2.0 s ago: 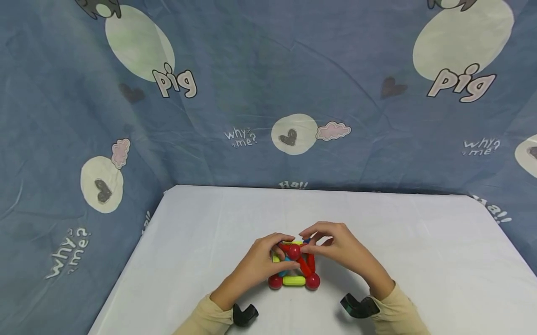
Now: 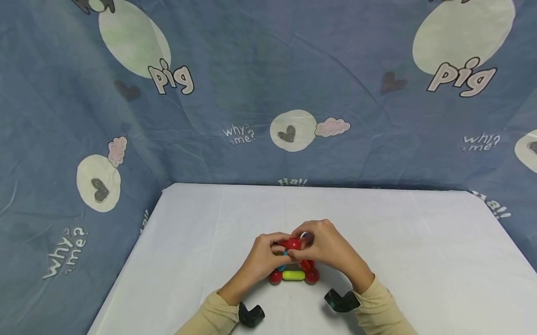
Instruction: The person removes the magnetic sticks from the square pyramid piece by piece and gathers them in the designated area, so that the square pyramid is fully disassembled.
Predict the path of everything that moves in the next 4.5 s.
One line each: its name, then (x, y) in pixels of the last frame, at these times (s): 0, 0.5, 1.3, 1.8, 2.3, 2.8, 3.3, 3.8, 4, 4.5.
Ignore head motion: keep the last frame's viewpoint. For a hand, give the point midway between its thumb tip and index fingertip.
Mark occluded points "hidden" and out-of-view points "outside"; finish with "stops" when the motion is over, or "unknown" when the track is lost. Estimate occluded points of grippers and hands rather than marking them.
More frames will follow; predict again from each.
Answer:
red magnetic ball: (294, 246) (297, 236) (318, 229) (343, 226) stops
right hand: (282, 245) (285, 237) (307, 229) (334, 225) (339, 222) (339, 222) (341, 220) (308, 239) (299, 249) (297, 253)

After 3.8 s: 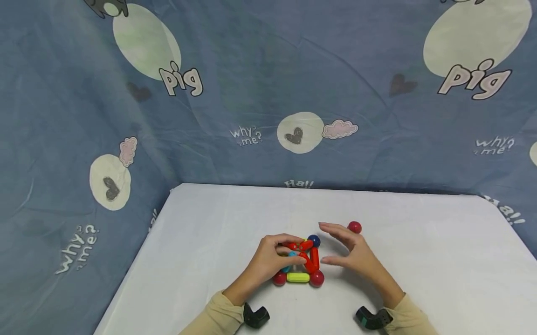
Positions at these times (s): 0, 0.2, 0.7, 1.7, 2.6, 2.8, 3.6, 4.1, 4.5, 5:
blue magnetic stick: (290, 260) (289, 260) (289, 260) (291, 252) (292, 253) (292, 253) (278, 243) (243, 239) (230, 240) (229, 242)
left hand: (297, 248) (297, 248) (291, 249) (285, 256) (286, 256) (285, 256) (270, 244) (235, 241) (221, 239) (220, 241)
right hand: (314, 241) (305, 251) (303, 255) (305, 249) stops

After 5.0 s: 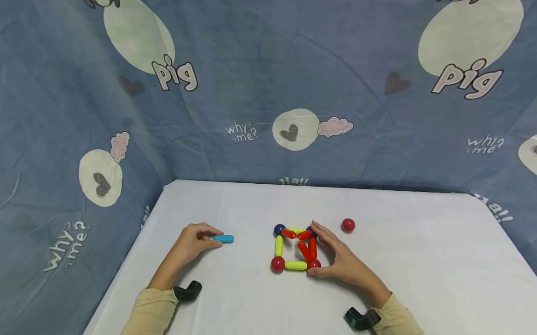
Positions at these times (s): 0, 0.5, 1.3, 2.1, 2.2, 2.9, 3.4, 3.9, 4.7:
left hand: (215, 238) (215, 238) (215, 239) (246, 233) (253, 233) (282, 233) (282, 235) (281, 233) (282, 228)

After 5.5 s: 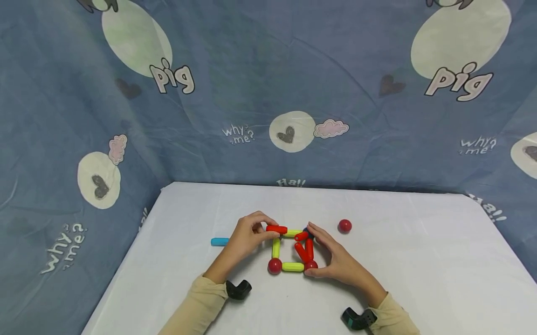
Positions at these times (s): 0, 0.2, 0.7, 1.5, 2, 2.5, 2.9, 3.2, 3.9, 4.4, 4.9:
red magnetic stick: (277, 229) (267, 233) (232, 243) (209, 254) stops
left hand: (271, 230) (261, 233) (228, 244) (205, 253) (204, 254) (204, 253) (204, 253) (204, 252) (204, 251) (229, 236) (282, 239)

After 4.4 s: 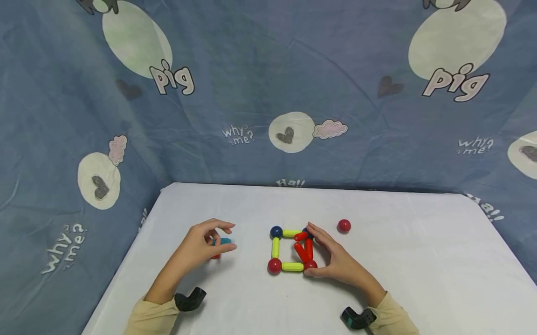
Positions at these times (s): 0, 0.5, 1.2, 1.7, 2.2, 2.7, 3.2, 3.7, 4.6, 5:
red magnetic stick: (300, 252) (300, 252) (301, 253) (298, 257) (298, 256) (298, 257) (297, 256) (291, 246) (245, 229) (240, 232)
left hand: (229, 236) (282, 239) (294, 250) (291, 256) (291, 257) (291, 258) (291, 258) (282, 247) (238, 230) (232, 230)

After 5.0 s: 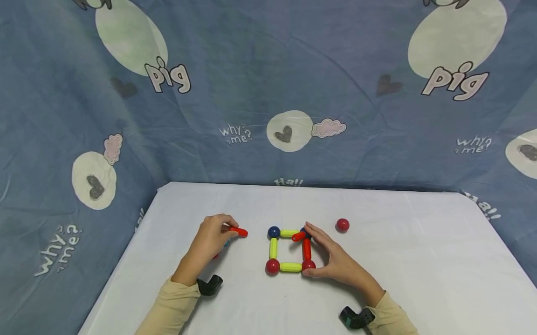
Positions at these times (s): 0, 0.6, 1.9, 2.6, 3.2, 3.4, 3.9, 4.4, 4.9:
red magnetic stick: (299, 236) (299, 236) (299, 236) (299, 236) (297, 238) (295, 236) (294, 236) (296, 239) (287, 234)
left hand: (230, 230) (229, 232) (243, 228) (284, 239) (292, 239) (289, 236) (288, 237) (289, 242) (281, 236)

